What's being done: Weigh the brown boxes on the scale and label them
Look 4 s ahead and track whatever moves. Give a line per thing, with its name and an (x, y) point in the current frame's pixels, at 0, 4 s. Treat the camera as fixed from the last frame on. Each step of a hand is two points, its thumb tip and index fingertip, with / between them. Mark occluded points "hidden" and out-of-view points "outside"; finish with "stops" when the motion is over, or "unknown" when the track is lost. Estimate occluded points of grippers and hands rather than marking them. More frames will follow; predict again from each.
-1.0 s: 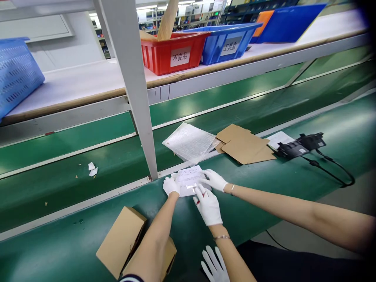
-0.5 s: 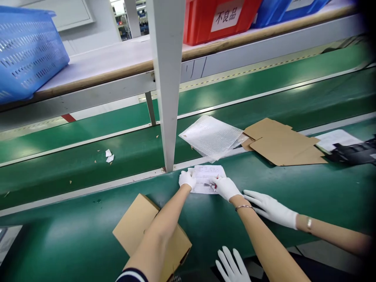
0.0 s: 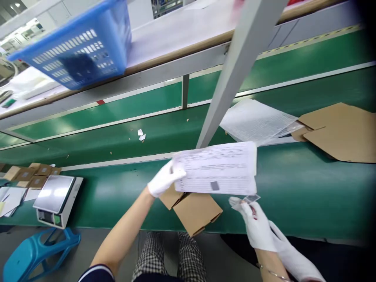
white and yellow paper form: (215, 168) (114, 191)
label backing strip: (251, 199) (111, 199)
red pencil: (253, 211) (114, 201)
left hand: (187, 173)/(188, 162) (53, 194)/(61, 190)
right hand: (242, 201)/(239, 201) (109, 198)/(112, 199)

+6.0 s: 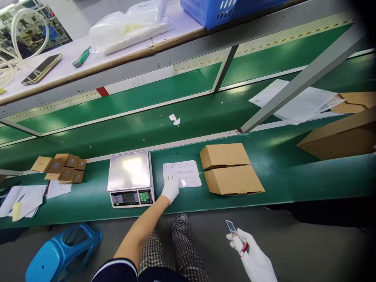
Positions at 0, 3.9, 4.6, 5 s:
brown cardboard box: (234, 180) (120, 164) (119, 167) (119, 167)
white and yellow paper form: (182, 174) (78, 174) stops
label backing strip: (231, 227) (136, 155) (131, 158) (97, 229)
red pencil: (244, 248) (141, 162) (137, 166) (107, 239)
left hand: (183, 189)/(181, 178) (102, 164)/(110, 159) unknown
right hand: (233, 235)/(233, 231) (134, 159)/(137, 160) (129, 162)/(132, 164) (105, 234)/(105, 241)

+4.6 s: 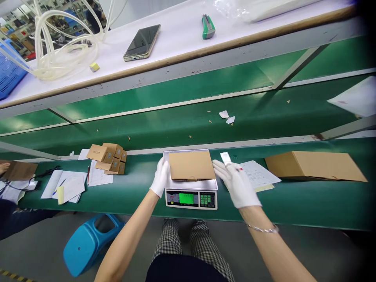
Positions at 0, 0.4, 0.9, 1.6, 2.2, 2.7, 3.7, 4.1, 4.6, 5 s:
label backing strip: (226, 158) (200, 244) (204, 258) (205, 264) (202, 264) (203, 263) (201, 260) (202, 258) (200, 252) (194, 221)
red pencil: (240, 169) (223, 262) (232, 271) (232, 246) (241, 240) (242, 239) (238, 233) (238, 231) (240, 226) (223, 198)
right hand: (226, 163)/(223, 165) (216, 254)/(219, 264) (222, 264)/(221, 271) (224, 242)/(218, 239) (229, 234)/(220, 232) (227, 233)/(225, 233) (226, 231)/(224, 229) (226, 228)/(224, 227) (230, 222)/(228, 220) unknown

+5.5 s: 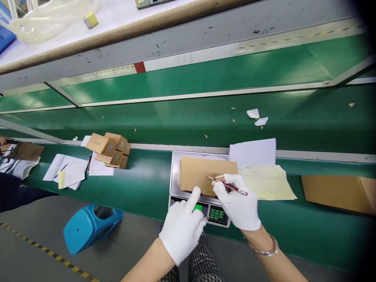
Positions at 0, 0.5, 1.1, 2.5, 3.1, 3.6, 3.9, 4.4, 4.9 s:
label backing strip: (205, 220) hidden hidden (163, 202) (161, 204) (163, 201) (165, 200) (168, 196) (169, 196)
red pencil: (229, 186) (228, 186) (230, 187) hidden (277, 197) (255, 188) (238, 184) (232, 187) (233, 187)
left hand: (203, 221)/(197, 224) (201, 221)/(195, 224) (201, 222)/(195, 225) (152, 207)/(155, 208) (151, 208)/(154, 210) (153, 205)/(156, 209) (155, 202)/(157, 207) (159, 198)/(161, 202) (159, 197)/(161, 202)

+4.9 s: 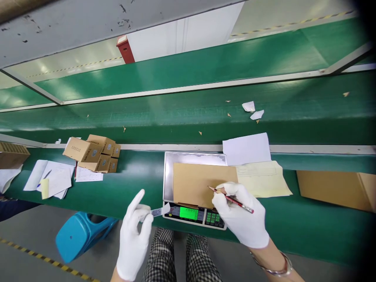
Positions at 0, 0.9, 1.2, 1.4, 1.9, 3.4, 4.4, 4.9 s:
brown cardboard box: (204, 184) (204, 184) (204, 184) (204, 184) (204, 184) (204, 184) (204, 184) (206, 193)
label backing strip: (159, 211) (187, 276) outside outside outside (188, 213) (170, 211) (185, 171)
red pencil: (231, 200) outside outside outside outside (221, 189) hidden hidden
small white label: hidden hidden hidden hidden hidden (199, 186) (207, 186) (211, 197)
left hand: (148, 214)/(151, 218) (191, 281)/(194, 270) outside outside outside (184, 220)/(190, 218) (157, 210)/(159, 217) (181, 182)/(179, 189)
right hand: (220, 191)/(219, 193) outside/(213, 278) outside outside outside (206, 185)/(208, 186) (359, 200)/(372, 197) (260, 176)/(242, 175)

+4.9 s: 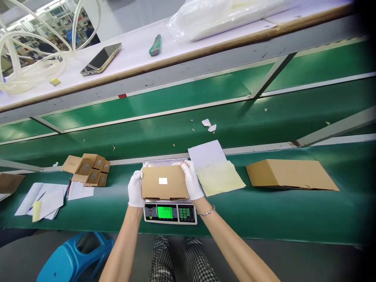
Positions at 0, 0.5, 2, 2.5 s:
brown cardboard box: (165, 183) (174, 215) (123, 173) (123, 173)
label backing strip: (145, 165) (132, 205) (142, 214) (126, 233)
small white label: (163, 181) (167, 213) (120, 172) (120, 172)
left hand: (142, 172)/(142, 178) (130, 201)/(129, 210) (132, 217)/(131, 220) (120, 233)/(120, 237)
right hand: (183, 161)/(180, 165) (193, 182)/(192, 186) unknown

